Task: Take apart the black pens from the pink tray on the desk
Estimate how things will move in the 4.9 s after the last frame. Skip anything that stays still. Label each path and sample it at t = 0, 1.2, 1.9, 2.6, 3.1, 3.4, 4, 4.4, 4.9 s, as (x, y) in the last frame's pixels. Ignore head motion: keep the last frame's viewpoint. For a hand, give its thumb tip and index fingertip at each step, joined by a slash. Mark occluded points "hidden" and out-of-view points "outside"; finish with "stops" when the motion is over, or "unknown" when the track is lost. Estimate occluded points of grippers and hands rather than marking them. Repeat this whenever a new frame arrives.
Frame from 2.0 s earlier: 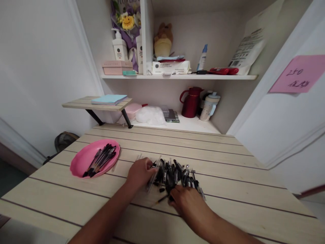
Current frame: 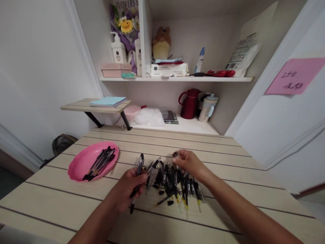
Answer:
black pen with clear barrel: (140, 178) (158, 186) (161, 187) (163, 188) (158, 192) (159, 192) (164, 192) (166, 192) (167, 187)
black pen with clear barrel: (137, 182) (152, 184) (153, 189) (154, 191) (149, 194) (149, 194) (155, 194) (157, 194) (152, 193)
left hand: (148, 177)/(146, 176) (164, 181)/(161, 184) (164, 181)/(165, 188) (165, 182)/(167, 190) (163, 187)/(163, 193) (163, 188)/(163, 193) (167, 187)/(168, 192) (169, 186)/(170, 191) (164, 186)/(164, 191)
right hand: (175, 158)/(177, 159) (172, 166)/(175, 173) (176, 169)/(174, 168) (179, 172)/(181, 176) (197, 169)/(196, 167) (198, 181)/(199, 180) (191, 174)/(188, 175) (183, 181)/(181, 179) (204, 157)/(205, 161)

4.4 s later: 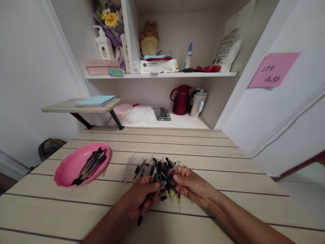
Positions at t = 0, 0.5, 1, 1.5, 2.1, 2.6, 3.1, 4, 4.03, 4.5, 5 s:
black pen with clear barrel: (157, 189) (158, 184) (159, 181) (158, 183) (170, 206) (169, 203) (164, 208) (158, 170) (158, 170) (146, 161) (147, 161)
black pen with clear barrel: (148, 192) (144, 192) (147, 187) (144, 183) (157, 199) (158, 215) (148, 181) (149, 172) (149, 172) (137, 165) (138, 165)
black ink refill with yellow end: hidden (186, 160) (197, 176) (209, 195) (213, 201) (192, 190) hidden hidden hidden hidden hidden
clear and black pen cap: hidden hidden hidden hidden hidden hidden hidden (151, 153) (151, 153) (134, 148) (138, 150)
left hand: (161, 183)/(162, 188) (155, 183)/(156, 188) (159, 177)/(156, 183) (155, 176)/(153, 178) (163, 208)/(164, 210) (158, 212)/(162, 204) (148, 184)/(151, 168) (160, 163)/(159, 166) (160, 164)/(159, 166) (148, 154)/(144, 159) (150, 159)/(145, 161)
right hand: (173, 177)/(172, 175) (193, 152)/(194, 155) (188, 165)/(198, 174) (184, 167)/(191, 174) (208, 184)/(206, 182) (196, 174)/(194, 175) (180, 206)/(179, 208) (160, 181)/(157, 190) (160, 181)/(158, 190) (161, 187)/(166, 194) (159, 209)/(160, 207)

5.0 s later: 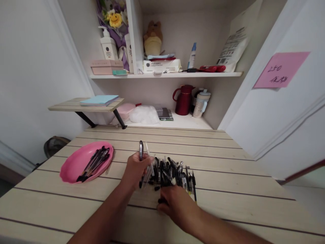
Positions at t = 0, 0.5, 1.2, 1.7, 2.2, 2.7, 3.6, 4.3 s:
black pen with clear barrel: (141, 163) (147, 164) (152, 188) (151, 192) (154, 191) (156, 192) (160, 193) (159, 194)
clear and black pen cap: (141, 148) (151, 156) (170, 161) (185, 166) hidden hidden hidden hidden
left hand: (153, 158)/(148, 160) (155, 168)/(153, 168) (160, 176)/(162, 188) (159, 179)/(163, 182) (161, 179)/(164, 181) (168, 188)/(159, 187) (165, 180)/(169, 191) (164, 180)/(170, 193)
right hand: (161, 208)/(162, 205) (164, 190)/(167, 193) (178, 151)/(176, 151) (185, 164)/(187, 168) (171, 202)/(175, 202) (164, 175)/(169, 179) (174, 166)/(169, 167) (178, 164)/(176, 163)

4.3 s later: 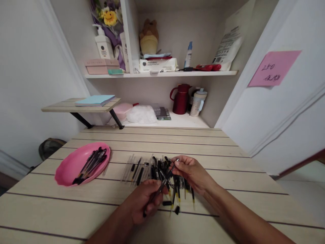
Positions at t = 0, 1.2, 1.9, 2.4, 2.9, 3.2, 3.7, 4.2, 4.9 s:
black pen with clear barrel: (156, 195) (153, 199) (170, 187) (167, 208) (148, 186) (139, 177) (137, 177) (137, 177) hidden
black ink refill with yellow end: (169, 173) (216, 188) (197, 205) stops
left hand: (161, 180)/(167, 193) (160, 182)/(164, 193) (168, 176)/(171, 175) (178, 192)/(173, 187) (154, 177)/(153, 174) (143, 169)/(143, 168) (129, 159)/(130, 157) (96, 163)/(93, 165) (160, 178)/(154, 178)
right hand: (175, 163)/(173, 163) (196, 175)/(193, 175) (174, 204)/(171, 214) (174, 178)/(175, 178) (179, 177)/(180, 177) (181, 174)/(179, 177) (183, 178)/(182, 183) (181, 180)/(182, 185) (158, 164)/(161, 171)

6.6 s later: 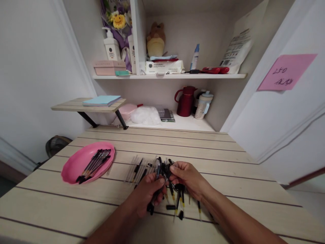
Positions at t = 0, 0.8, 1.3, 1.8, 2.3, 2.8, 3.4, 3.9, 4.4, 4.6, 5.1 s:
black pen with clear barrel: (160, 190) (149, 193) (151, 196) (157, 195) (167, 192) (166, 190) (170, 178) (169, 181) (166, 174) (168, 176) (167, 178)
black pen with clear barrel: (155, 183) (147, 185) (150, 189) (155, 186) (159, 188) (159, 187) (161, 178) (159, 177) (156, 174) stops
black ink refill with yellow end: hidden (205, 178) (209, 193) (202, 194) stops
clear and black pen cap: hidden hidden hidden hidden hidden hidden (159, 160) (156, 159) (148, 157) (149, 156) (152, 154)
left hand: (166, 177)/(166, 183) (156, 180)/(156, 185) (160, 184)/(160, 189) (166, 189)/(165, 185) (171, 192)/(168, 189) (171, 187)/(168, 185) (171, 174)/(169, 176) (169, 171)/(167, 173) (167, 169)/(161, 169) (166, 170)/(161, 170) (167, 170)/(164, 171)
right hand: (172, 167)/(172, 172) (189, 159)/(188, 158) (186, 169)/(190, 179) (195, 166)/(199, 173) (182, 166)/(184, 172) (195, 179)/(198, 182) (171, 198)/(171, 205) (172, 194)/(172, 205) (173, 193)/(178, 207) (174, 193)/(178, 201) (169, 200)/(176, 215)

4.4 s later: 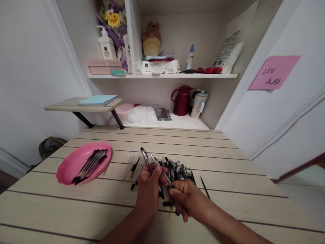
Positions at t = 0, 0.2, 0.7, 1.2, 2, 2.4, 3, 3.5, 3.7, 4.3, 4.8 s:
black pen with clear barrel: (162, 171) (164, 174) (163, 176) (164, 179) (163, 180) (161, 176) (153, 171) hidden hidden hidden hidden
black pen with clear barrel: (152, 172) (153, 172) (152, 172) (153, 175) (153, 174) (151, 174) (145, 167) (150, 170) (147, 168) (158, 181) (149, 194)
clear and black pen cap: (145, 155) (145, 155) (148, 153) (152, 156) (149, 155) (144, 157) (144, 151) (155, 159) (151, 157) (167, 168) (191, 155)
left hand: (162, 167)/(157, 167) (162, 167)/(158, 168) (163, 167)/(160, 169) (163, 167)/(161, 174) (163, 167)/(159, 172) (161, 166)/(155, 171) (157, 163)/(152, 168) (157, 175)/(154, 174) (156, 170)/(152, 171) (165, 180)/(163, 183) (158, 184)/(158, 188)
right hand: (169, 190)/(174, 203) (170, 190)/(174, 198) (165, 196)/(172, 211) (170, 190)/(168, 206) (166, 193)/(170, 207) (166, 193)/(170, 203) (169, 201)/(171, 204) (167, 200)/(164, 198) (170, 197)/(166, 198) (166, 165)/(168, 172) (189, 151)/(188, 151)

